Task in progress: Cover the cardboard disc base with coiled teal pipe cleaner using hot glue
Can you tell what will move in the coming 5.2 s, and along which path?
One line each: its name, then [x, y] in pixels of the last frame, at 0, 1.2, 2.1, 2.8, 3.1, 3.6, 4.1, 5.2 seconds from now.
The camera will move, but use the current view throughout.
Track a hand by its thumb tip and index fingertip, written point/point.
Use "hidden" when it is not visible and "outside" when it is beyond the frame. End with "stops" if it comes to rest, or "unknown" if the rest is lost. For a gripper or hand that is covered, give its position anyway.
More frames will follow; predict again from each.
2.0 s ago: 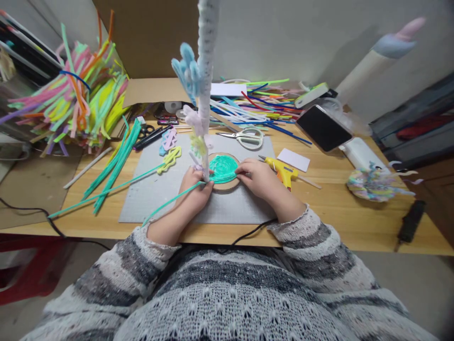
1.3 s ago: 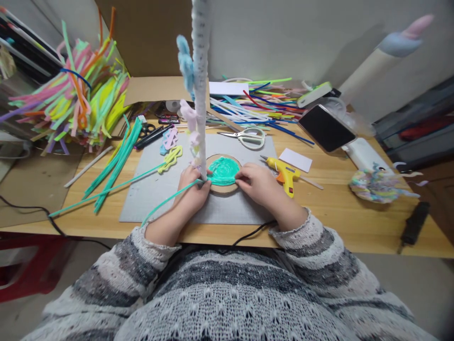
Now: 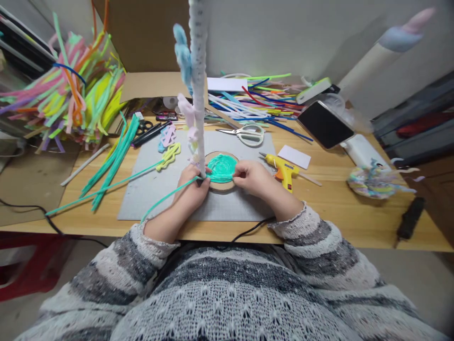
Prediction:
right hand: [237, 180]/[237, 182] [250, 162]/[246, 166] [237, 177]/[237, 181] [233, 175]/[234, 178] [233, 192]/[219, 191] [228, 191]/[217, 190] [227, 192]/[216, 191] [233, 197]/[223, 192]

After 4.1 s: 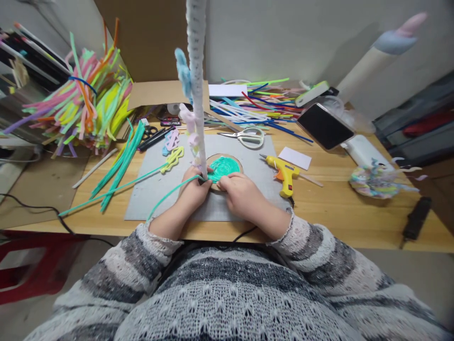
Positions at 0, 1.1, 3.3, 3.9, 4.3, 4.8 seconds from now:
cardboard disc base with decorated white stem: [223, 170] [224, 172] [211, 167] stops
teal pipe cleaner: [173, 190] [174, 192] [204, 226] [217, 202] [227, 200] [206, 215]
yellow hot glue gun: [285, 171] [285, 171] [285, 171] [285, 171] [287, 166] [301, 185]
left hand: [208, 181]/[211, 172] [209, 181]/[213, 173] [195, 200]/[205, 167] [225, 214]/[221, 192] [237, 213]/[239, 194] [208, 237]/[210, 216]
right hand: [229, 192]/[218, 192] [234, 198]/[225, 193] [239, 161]/[241, 155] [287, 177]/[295, 177] [284, 180]/[286, 175] [292, 196]/[292, 198]

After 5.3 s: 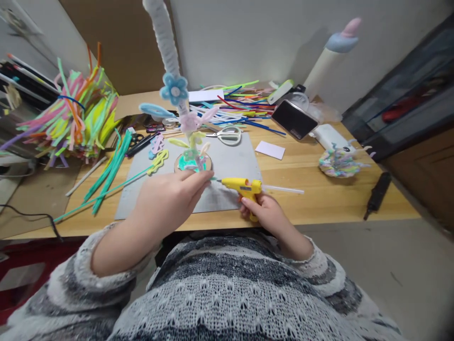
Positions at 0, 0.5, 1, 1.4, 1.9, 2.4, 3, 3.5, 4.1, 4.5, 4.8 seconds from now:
cardboard disc base with decorated white stem: [192, 163] [175, 97] [178, 93] [183, 95] [187, 95] [189, 95] [190, 95] [193, 93] [196, 94] [193, 95] [195, 136]
yellow hot glue gun: [245, 188] [230, 190] [226, 182] [227, 182] [227, 184] [225, 186] [221, 188] [219, 191] [212, 192] [203, 197] [223, 195]
left hand: [208, 185]/[209, 178] [222, 146]/[214, 159] [226, 137]/[229, 148] [223, 140]/[229, 148] [219, 140]/[227, 147] [215, 142]/[224, 150] [214, 144]/[224, 148] [210, 142]/[219, 152] [208, 145]/[217, 152] [203, 147]/[208, 160] [185, 169]/[186, 175]
right hand: [239, 200]/[240, 201] [223, 195]/[218, 195] [219, 187]/[215, 185] [219, 187]/[214, 181] [218, 189]/[214, 185] [216, 190]/[213, 189] [213, 192]/[217, 196] [213, 196]/[218, 199] [206, 195]/[210, 194] [199, 198]/[202, 193] [215, 205]/[221, 209]

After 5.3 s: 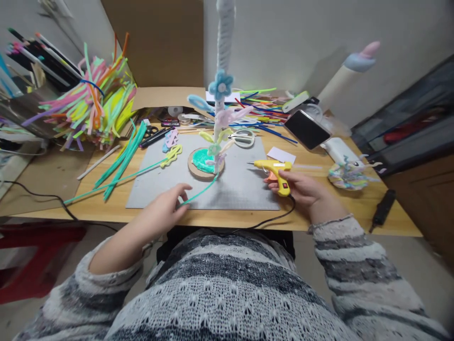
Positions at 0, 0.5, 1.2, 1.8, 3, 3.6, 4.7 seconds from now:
teal pipe cleaner: [195, 197] [215, 176] [213, 184] [208, 177] [171, 204] [174, 201] [173, 212]
yellow hot glue gun: [277, 171] [273, 170] [267, 168] stops
left hand: [190, 204]/[192, 192] [213, 195]/[218, 178] [214, 188]/[215, 183] [204, 179]/[207, 178] [210, 172]/[214, 169] [210, 173]/[212, 169] [210, 171]/[208, 171]
right hand: [276, 174]/[271, 175] [242, 162]/[239, 165] [220, 171]/[212, 171] [218, 174]/[214, 173] [216, 176]/[215, 173] [219, 175]/[217, 174] [217, 170]/[217, 164]

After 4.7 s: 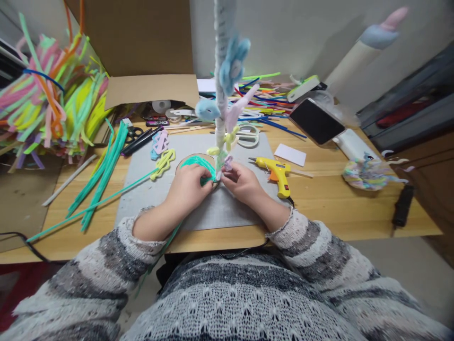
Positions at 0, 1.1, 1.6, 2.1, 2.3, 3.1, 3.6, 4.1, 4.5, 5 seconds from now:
cardboard disc base with decorated white stem: [202, 168] [202, 169] [201, 168] [205, 174] [204, 173] [215, 172] [221, 177] [212, 186] stops
teal pipe cleaner: [172, 237] [177, 230] [178, 230] [178, 228] [178, 227] [201, 215] [202, 221] [203, 225] stops
left hand: [212, 181]/[210, 181] [212, 182]/[212, 182] [212, 182]/[212, 182] [212, 183]/[207, 170] [213, 184]/[204, 158] [222, 173]/[205, 162] [225, 178]/[217, 166] [214, 170]/[218, 168] stops
right hand: [220, 179]/[219, 172] [218, 181]/[220, 179] [219, 181]/[218, 179] [228, 184]/[223, 168] [228, 184]/[226, 167] [226, 182]/[227, 160] [229, 186]/[229, 161] [234, 188]/[227, 164] [235, 190]/[227, 167] [235, 192]/[226, 170]

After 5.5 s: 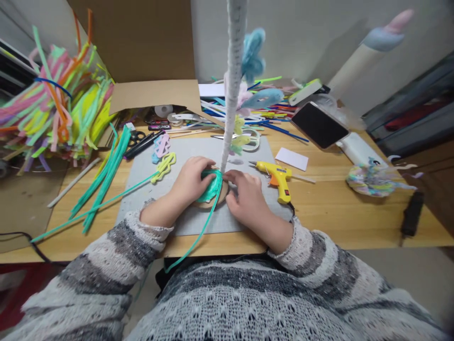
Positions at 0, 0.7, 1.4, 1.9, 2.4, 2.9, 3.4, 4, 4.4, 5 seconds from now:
left hand: [213, 175]/[216, 168] [213, 176]/[217, 172] [213, 176]/[217, 172] [212, 175]/[217, 171] [216, 175]/[218, 174] [224, 192]/[225, 191] [222, 199]/[224, 204] [214, 181]/[212, 184] [219, 181]/[213, 184] [186, 155]/[179, 162]
right hand: [232, 194]/[223, 176] [235, 191]/[223, 181] [224, 191]/[231, 189] [230, 188]/[231, 196] [232, 173]/[239, 184] [233, 177]/[235, 183] [229, 179]/[230, 187] [236, 174]/[228, 184] [239, 178]/[228, 185] [253, 177]/[244, 179]

